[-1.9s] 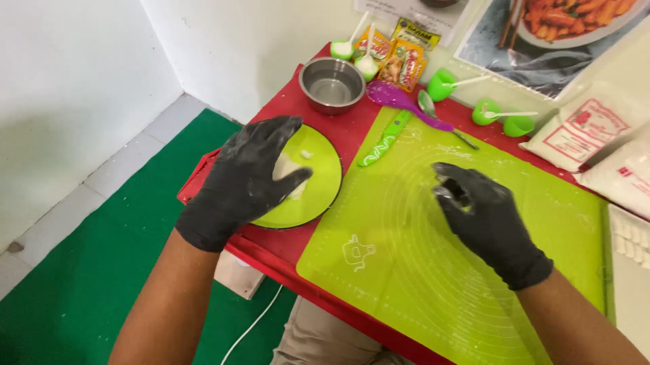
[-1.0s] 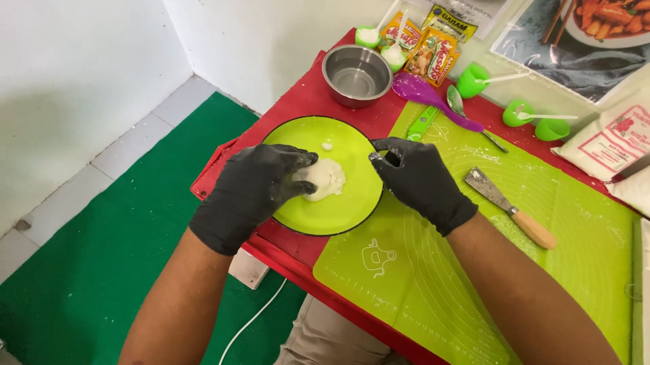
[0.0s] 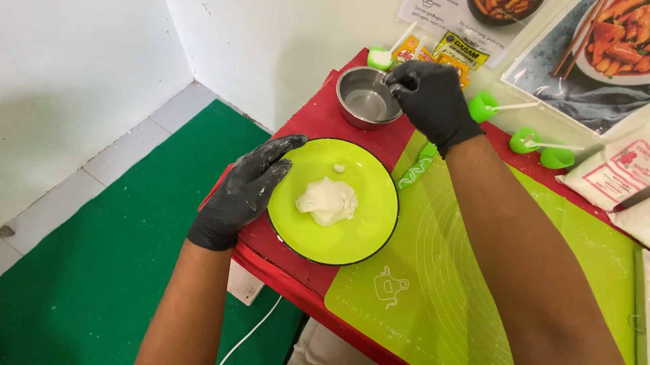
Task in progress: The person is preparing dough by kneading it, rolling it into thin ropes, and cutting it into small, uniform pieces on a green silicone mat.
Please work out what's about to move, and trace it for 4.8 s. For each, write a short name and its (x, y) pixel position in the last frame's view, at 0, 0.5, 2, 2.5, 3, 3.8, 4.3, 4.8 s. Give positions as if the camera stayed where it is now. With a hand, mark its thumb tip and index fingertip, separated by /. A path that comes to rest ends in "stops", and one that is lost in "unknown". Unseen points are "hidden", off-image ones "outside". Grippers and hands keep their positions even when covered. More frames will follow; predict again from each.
right hand: (395, 85)/(386, 80) (364, 101)/(358, 100) (348, 272)/(330, 207) (359, 89)/(366, 110) (393, 94)/(361, 130) (359, 219)/(341, 211) (320, 233)/(282, 208) (306, 221)/(300, 216)

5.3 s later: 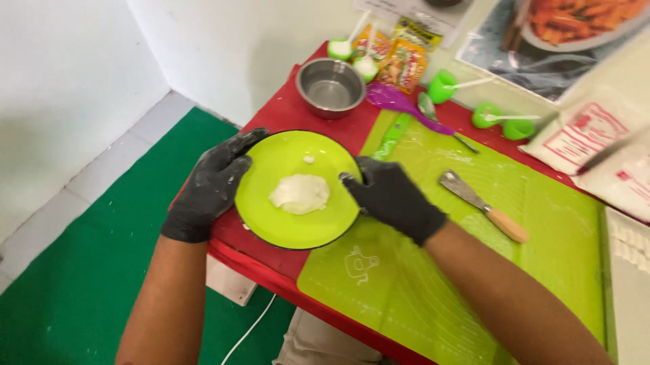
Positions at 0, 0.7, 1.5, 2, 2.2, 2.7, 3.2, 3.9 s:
green plate with black rim: (299, 190) (435, 255) (429, 258) (427, 258) (428, 258) (423, 256) (429, 258) (430, 269)
large lump of white dough: (300, 194) (300, 194) (300, 194) (300, 194) (300, 194) (411, 258) (412, 262) (435, 276)
small bit of white dough: (309, 159) (309, 159) (391, 211) (451, 249) (450, 249) hidden hidden hidden
left hand: (257, 160)/(267, 138) (378, 141)/(383, 135) (412, 191)/(413, 185) (413, 193)/(415, 189) (413, 193)/(417, 187) (412, 194)/(413, 185) (414, 192)/(417, 188) (420, 200)/(426, 196)
right hand: (342, 174)/(344, 160) (485, 235)/(473, 211) (443, 225)/(426, 217) (467, 255)/(469, 239) (472, 249)/(473, 239) (424, 282)/(418, 240) (420, 272)/(408, 252) (445, 300)/(430, 262)

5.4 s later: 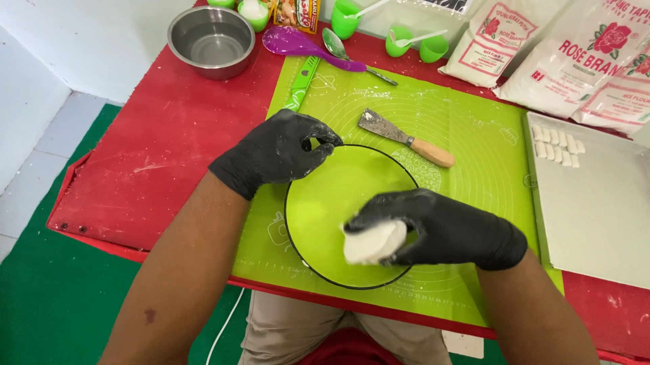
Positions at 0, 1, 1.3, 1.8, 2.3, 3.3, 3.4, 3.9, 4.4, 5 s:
green plate with black rim: (354, 216) (361, 210) (361, 208) (361, 210) (361, 208) stops
large lump of white dough: (374, 241) (396, 176) (380, 185) (364, 247) (398, 191) (371, 217) (366, 223) (364, 226) (367, 200) (358, 197)
right hand: (377, 265)/(350, 225) (397, 169)/(382, 143) (354, 196)/(357, 164) (351, 267)/(333, 239) (377, 179)/(375, 149) (356, 243)/(346, 173) (352, 248)/(346, 178) (340, 263)/(328, 185) (355, 207)/(348, 175) (337, 206)/(335, 190)

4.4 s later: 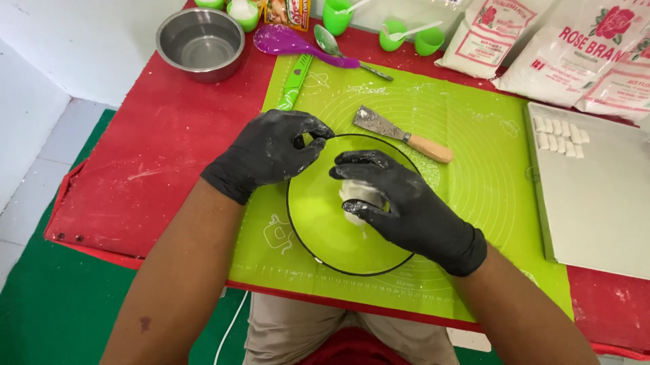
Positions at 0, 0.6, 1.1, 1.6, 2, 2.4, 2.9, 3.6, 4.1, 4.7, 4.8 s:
green plate with black rim: (355, 205) (358, 204) (361, 202) (358, 202) (359, 202) (358, 201) (360, 199) (360, 185) (372, 171) (380, 175) (380, 175)
large lump of white dough: (361, 199) (352, 196) (400, 166) (373, 182) (352, 197) (380, 233) (357, 212) (365, 170) (377, 164) (430, 141) (435, 149)
left hand: (321, 142)/(328, 132) (323, 140)/(328, 132) (327, 138)/(332, 129) (325, 138)/(330, 129) (324, 139)/(330, 129) (324, 137)/(331, 130) (323, 137)/(330, 127) (323, 125)/(327, 115) (328, 128)/(333, 112) (331, 104)/(338, 83) (331, 90)/(340, 65)
right hand: (347, 207)/(339, 175) (329, 206)/(328, 190) (391, 155)/(377, 130) (337, 197)/(346, 170) (341, 218)/(327, 173) (372, 263)/(352, 228) (335, 242)/(319, 192) (352, 199)/(350, 141) (369, 183)/(362, 141) (453, 125)/(416, 102) (455, 110)/(421, 102)

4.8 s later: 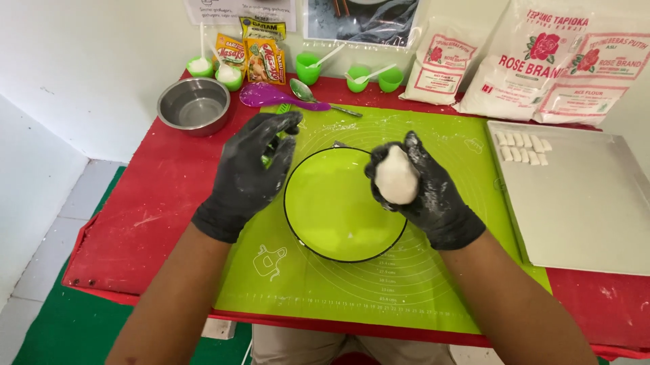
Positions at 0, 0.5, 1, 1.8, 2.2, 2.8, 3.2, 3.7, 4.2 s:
large lump of white dough: (396, 175) (364, 155) (318, 95) (333, 139) (344, 122) (321, 145) (338, 142) (320, 136) (329, 140)
metal scraper with wooden handle: (374, 162) (379, 163) (385, 165) (402, 117) stops
left hand: (291, 138)/(297, 118) (360, 115)/(377, 148) (305, 67)/(316, 75) (291, 82)/(341, 83) (303, 86)/(351, 78) (299, 85)/(334, 77) (290, 92)/(333, 95) (304, 97)/(330, 94) (275, 88)/(321, 92)
right hand: (407, 140)/(378, 137) (381, 151)/(395, 104) (399, 174)/(390, 151) (294, 153)/(299, 104) (345, 80)/(354, 110) (290, 132)/(280, 81) (304, 128)/(311, 127) (321, 107)/(306, 62) (302, 167)/(297, 117)

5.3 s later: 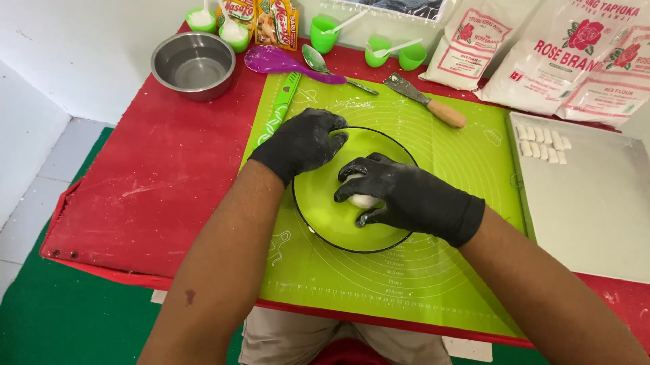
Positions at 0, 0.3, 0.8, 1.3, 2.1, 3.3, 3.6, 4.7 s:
large lump of white dough: (363, 193) (359, 178) (350, 180) (352, 207) (346, 184) (350, 191) (350, 177) (352, 215)
left hand: (344, 133)/(346, 124) (347, 133)/(347, 129) (340, 132)/(341, 136) stops
right hand: (354, 226)/(339, 197) (345, 190)/(336, 160) (352, 200)/(331, 177) (348, 234)/(322, 190) (341, 202)/(324, 166) (335, 220)/(321, 169) (345, 180)/(340, 137) (339, 239)/(320, 212)

